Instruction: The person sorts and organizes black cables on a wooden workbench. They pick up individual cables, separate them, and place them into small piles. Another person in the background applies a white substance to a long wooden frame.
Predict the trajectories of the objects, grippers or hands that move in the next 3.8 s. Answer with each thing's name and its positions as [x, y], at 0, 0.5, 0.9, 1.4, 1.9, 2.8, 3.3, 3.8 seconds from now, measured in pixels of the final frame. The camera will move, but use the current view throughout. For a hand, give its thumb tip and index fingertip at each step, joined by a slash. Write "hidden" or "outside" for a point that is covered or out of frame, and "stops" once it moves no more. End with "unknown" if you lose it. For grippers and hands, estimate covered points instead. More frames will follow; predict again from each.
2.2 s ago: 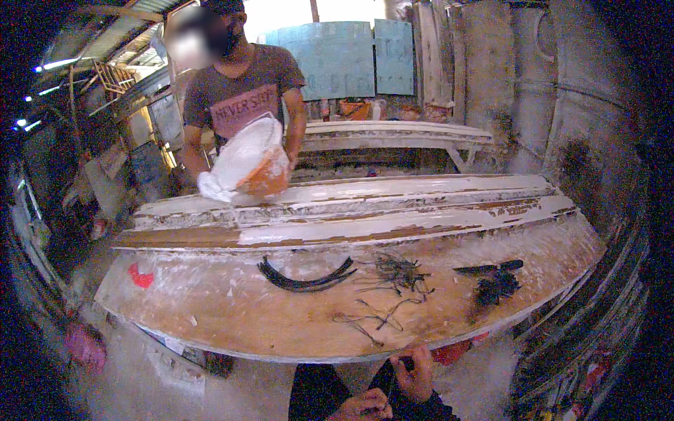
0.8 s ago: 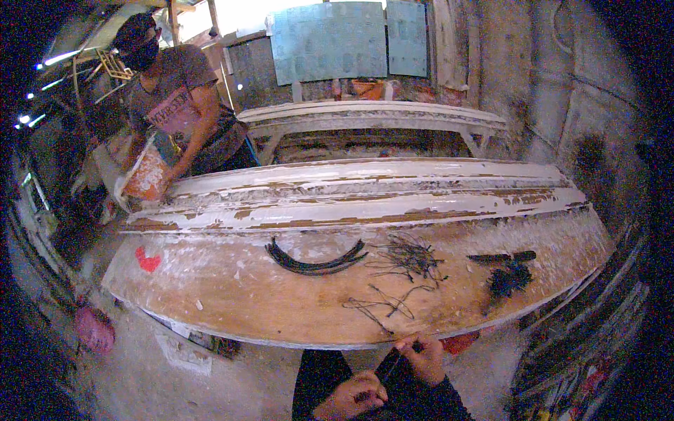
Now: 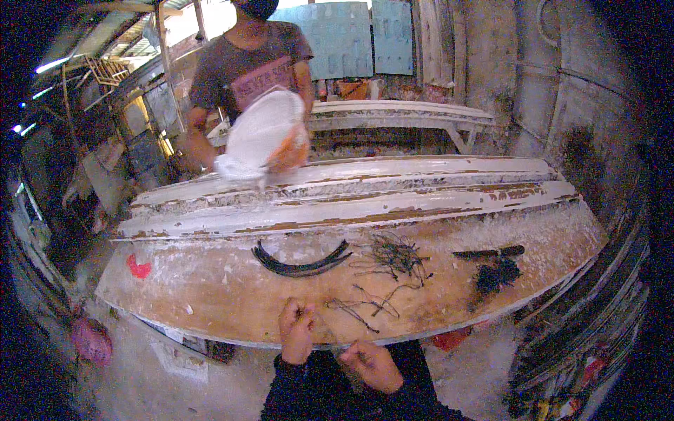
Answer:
bundle of curved black strips: [300, 268] [301, 269] [302, 273] [261, 294] [252, 292] [258, 297] stops
flat black strip: hidden hidden hidden hidden hidden hidden [205, 258] [296, 328]
thin black strands: [335, 344] [395, 323] [429, 285] [430, 287] [432, 290] [430, 290] [427, 289] [359, 316]
left hand: [313, 307]/[308, 314] [316, 278]/[312, 260] [303, 284]/[299, 269] [251, 301]/[250, 294] [235, 296]/[232, 292] [240, 287]/[237, 285] [218, 273]/[217, 276] [301, 329]/[297, 331]
right hand: [344, 359]/[347, 358] [393, 328]/[392, 329] [429, 288]/[437, 275] [427, 296]/[433, 285] [429, 295]/[433, 286] [430, 296]/[433, 291] [427, 295]/[429, 289] [359, 331]/[361, 317]

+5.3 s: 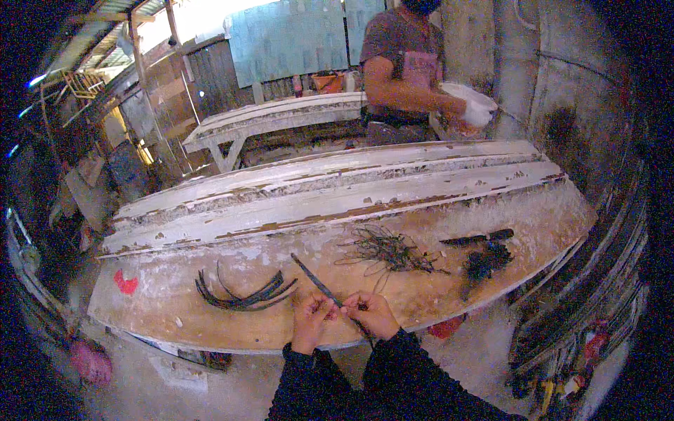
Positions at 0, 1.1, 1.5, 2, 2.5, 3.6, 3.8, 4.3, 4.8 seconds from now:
left hand: [330, 301]/[330, 304] [339, 310]/[338, 311] [335, 308]/[333, 310] [338, 310]/[334, 311] [337, 311]/[332, 312] [340, 314]/[335, 299] [338, 312]/[333, 296] [334, 308]/[328, 292] [331, 305]/[324, 288]

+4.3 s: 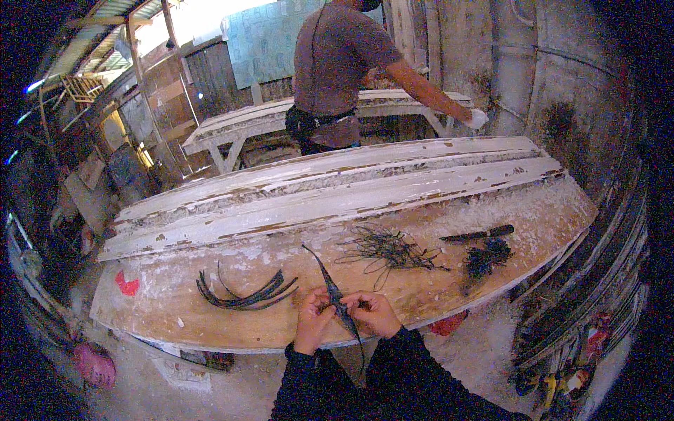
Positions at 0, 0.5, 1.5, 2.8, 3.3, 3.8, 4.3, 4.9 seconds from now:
left hand: [334, 307]/[329, 290] [332, 304]/[324, 286] [336, 305]/[327, 286] [339, 307]/[321, 282] [346, 311]/[324, 280] [343, 309]/[323, 280] [338, 306]/[318, 281] [327, 299]/[306, 278]
right hand: [351, 311]/[343, 302] [343, 319]/[340, 302] [344, 313]/[349, 294] [344, 312]/[351, 289] [348, 306]/[356, 290] [351, 301]/[358, 292] [345, 314]/[349, 292] [345, 323]/[344, 300]

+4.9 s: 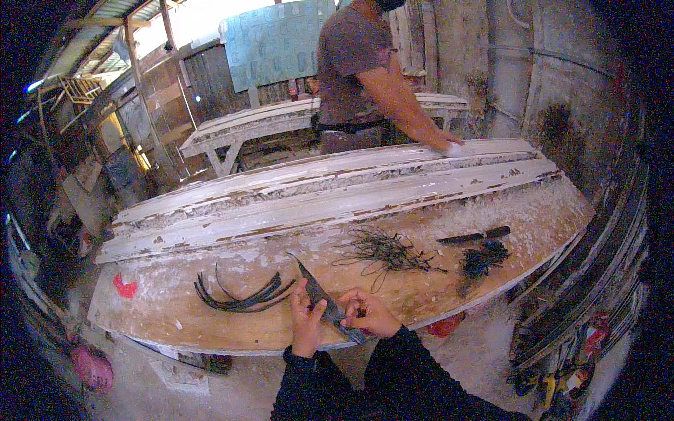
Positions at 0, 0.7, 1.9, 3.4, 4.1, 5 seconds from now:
flat black strip: [325, 304] [347, 316] [347, 321] [347, 321] [347, 330] [329, 314]
left hand: [324, 301]/[304, 280] [345, 318]/[333, 290] [343, 315]/[344, 318] [338, 315]/[336, 316] [338, 310]/[336, 313] [306, 296]/[309, 299]
right hand: [343, 324]/[341, 301] [347, 303]/[354, 289] [349, 303]/[350, 306] [346, 306]/[345, 309] [348, 310]/[345, 314] [336, 320]/[342, 315]

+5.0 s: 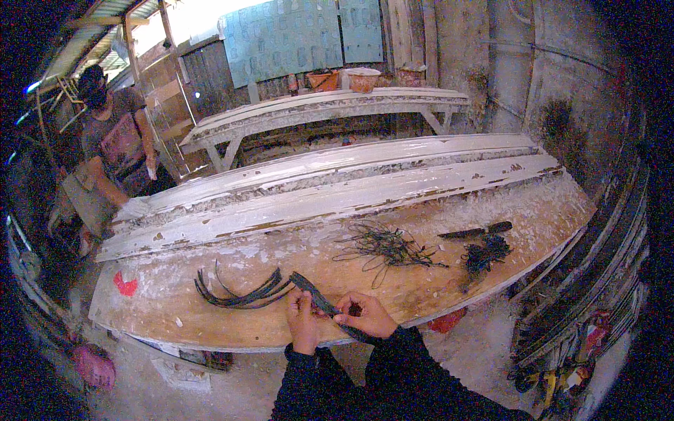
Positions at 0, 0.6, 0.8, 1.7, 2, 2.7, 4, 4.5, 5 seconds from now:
flat black strip: [330, 309] [342, 293] [335, 289] [336, 290] [339, 290] [341, 291] [342, 293] [278, 318] [186, 355]
left hand: [306, 292]/[310, 295] [345, 309]/[339, 308] [335, 302]/[333, 305] [343, 308]/[337, 311] [340, 306]/[335, 309] [340, 309]/[337, 310] [338, 305]/[340, 307] [264, 321]/[266, 316] [183, 351]/[179, 340]
right hand: [337, 316]/[342, 311] [350, 298]/[348, 303] [346, 304]/[349, 307] [348, 305]/[348, 308] [347, 304]/[349, 307] [347, 307]/[347, 307] [348, 307]/[346, 307] [344, 308]/[347, 309] [345, 302]/[349, 304]

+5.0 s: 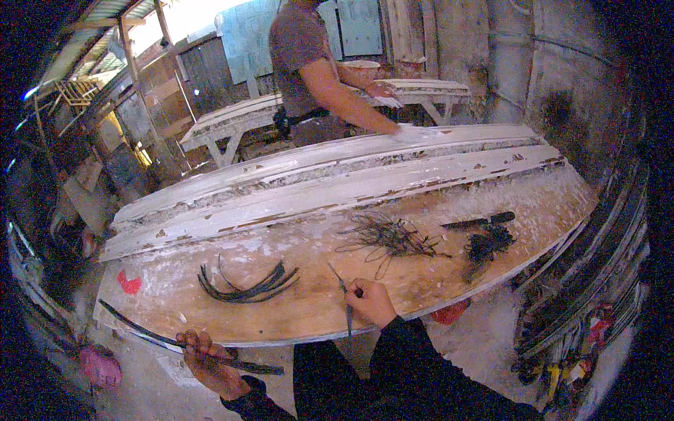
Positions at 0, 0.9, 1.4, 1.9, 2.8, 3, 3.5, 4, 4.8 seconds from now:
flat black strip: [190, 350] [338, 285] [345, 287] [344, 287] [339, 292] [295, 306] [191, 333] [204, 326] [340, 285]
thin black strands: [347, 295] [347, 298] [337, 285] [336, 283] [336, 276] [338, 283] [342, 287] [342, 281] [347, 286]
left hand: [187, 347]/[183, 335] [338, 298]/[338, 297] [342, 302]/[340, 296] [342, 302]/[339, 295] [327, 299]/[332, 299] [285, 305]/[292, 304] [179, 340]/[184, 332] [217, 332]/[213, 323] [337, 299]/[335, 295]

